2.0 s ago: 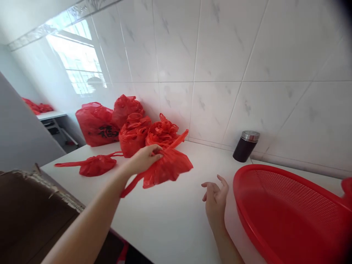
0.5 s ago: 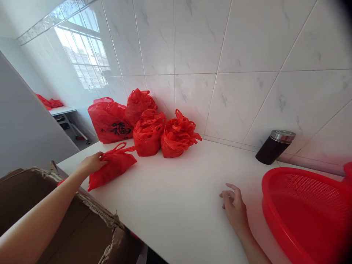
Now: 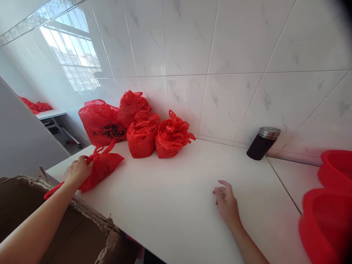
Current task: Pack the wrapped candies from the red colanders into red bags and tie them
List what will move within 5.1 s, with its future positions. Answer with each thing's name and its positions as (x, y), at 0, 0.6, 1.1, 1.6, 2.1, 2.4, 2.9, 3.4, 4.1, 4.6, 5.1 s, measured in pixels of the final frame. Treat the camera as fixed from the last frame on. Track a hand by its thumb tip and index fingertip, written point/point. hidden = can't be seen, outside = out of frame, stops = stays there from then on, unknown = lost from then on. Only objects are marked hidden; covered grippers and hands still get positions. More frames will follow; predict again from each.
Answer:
tied red plastic bag: (100, 169) (122, 165) stops
red plastic bag: hidden hidden hidden hidden hidden hidden hidden (209, 157) (215, 177) (224, 203) (210, 207)
bunch of empty red plastic bags: hidden hidden hidden (191, 133) (191, 139) (203, 145) (219, 153) (230, 160) (229, 154) stops
left hand: (96, 158)/(87, 157) (175, 150)/(174, 142) (182, 132)/(179, 121) (185, 139)/(184, 126) (179, 144)/(183, 136) (181, 139)/(179, 132) (185, 137)/(184, 123) (202, 162)/(208, 156) unknown
right hand: (217, 188)/(218, 183) (219, 190)/(217, 184) (217, 190)/(214, 186) (193, 146)/(191, 140) (192, 150)/(191, 149) (218, 155)/(217, 156) (232, 161)/(232, 153) (246, 174)/(246, 166) (237, 158)/(227, 157) (235, 220)/(230, 220) (266, 236)/(273, 235)

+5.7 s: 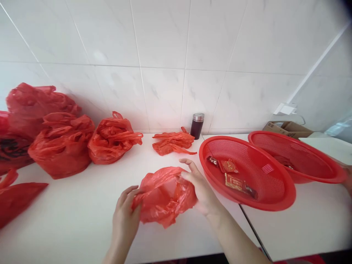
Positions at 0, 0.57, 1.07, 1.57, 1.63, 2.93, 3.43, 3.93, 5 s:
red plastic bag: (165, 195) (150, 217) (178, 212) (183, 205) (185, 204) hidden hidden (181, 205) (174, 210)
yellow and red biscuit packet: (234, 183) (234, 183) (234, 179) (224, 150) (215, 153) (184, 196) stops
square red snack packet: (229, 166) (229, 166) (229, 166) hidden hidden hidden hidden (223, 154) hidden
red and white wrapped candy: (213, 161) (213, 161) (213, 161) (213, 161) hidden hidden (213, 163) (210, 150) (159, 208)
left hand: (145, 198)/(144, 189) (116, 209)/(115, 206) (148, 204)/(149, 189) (157, 202)/(156, 187) (159, 202)/(157, 187) unknown
right hand: (182, 172)/(181, 163) (189, 215)/(180, 200) (236, 184)/(225, 170) (226, 158)/(224, 155) (217, 166)/(213, 161) (206, 162)/(201, 153) (215, 169)/(212, 159) (217, 150)/(214, 151) unknown

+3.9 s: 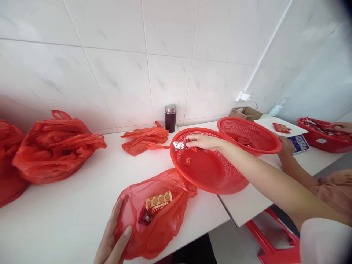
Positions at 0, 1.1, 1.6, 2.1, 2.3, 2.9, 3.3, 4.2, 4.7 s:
red plastic bag: (152, 213) (145, 221) (144, 210) (138, 221) (120, 232) (87, 190) (98, 188) (77, 202) (93, 200)
square red snack packet: (194, 147) hidden (156, 213) (156, 213) (156, 213) hidden hidden hidden hidden
red and white wrapped candy: (179, 145) (122, 229) (122, 229) (122, 229) (122, 229) hidden hidden hidden hidden
left hand: (127, 223)/(121, 200) (104, 235)/(93, 209) (104, 236)/(81, 217) (83, 252)/(87, 247) (22, 251)/(30, 249) outside (14, 160)/(31, 142) (24, 161)/(29, 144) unknown

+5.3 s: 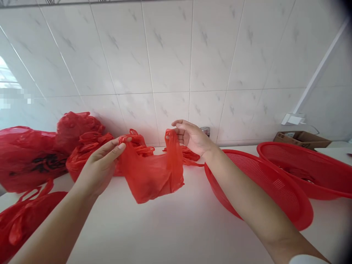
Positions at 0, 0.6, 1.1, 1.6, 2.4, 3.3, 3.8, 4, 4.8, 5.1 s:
red plastic bag: (152, 173) (165, 203) (162, 186) (164, 192) (168, 190) (169, 191) (169, 191) (167, 191) (176, 189) (170, 182)
left hand: (125, 143)/(129, 138) (164, 150)/(165, 157) (166, 167)/(167, 169) (161, 162)/(169, 154) unknown
right hand: (177, 125)/(175, 124) (160, 147)/(156, 143) (166, 162)/(160, 161) (168, 160)/(164, 160) (179, 171)/(176, 173) (180, 172)/(181, 172) (182, 171)/(182, 171) (183, 170)/(183, 170) (188, 167)/(184, 169) (185, 165)/(184, 162)

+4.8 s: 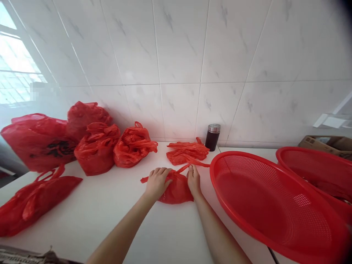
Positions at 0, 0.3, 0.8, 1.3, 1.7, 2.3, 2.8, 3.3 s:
red plastic bag: (176, 188) (170, 180) (164, 182) (159, 184) (108, 192) (50, 203) (54, 199) (54, 199)
left hand: (170, 180)/(171, 175) (165, 170)/(166, 174) (151, 168)/(160, 174) (149, 181)/(146, 177) (103, 180)/(103, 172) (35, 186)/(32, 183) (87, 205)/(86, 200) (173, 178)/(177, 176)
right hand: (191, 166)/(187, 168) (188, 165)/(188, 161) (173, 174)/(167, 170) (167, 180)/(164, 173) (164, 185)/(163, 181) (163, 184)/(162, 182) stops

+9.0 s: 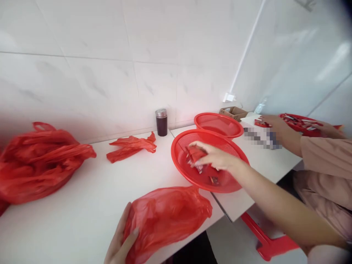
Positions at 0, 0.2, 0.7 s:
red plastic bag: hidden (163, 220) (151, 217)
square red snack packet: (196, 153) (156, 207) (157, 201)
right hand: (194, 167)/(186, 153) (162, 219)/(150, 200) (163, 201)/(155, 195)

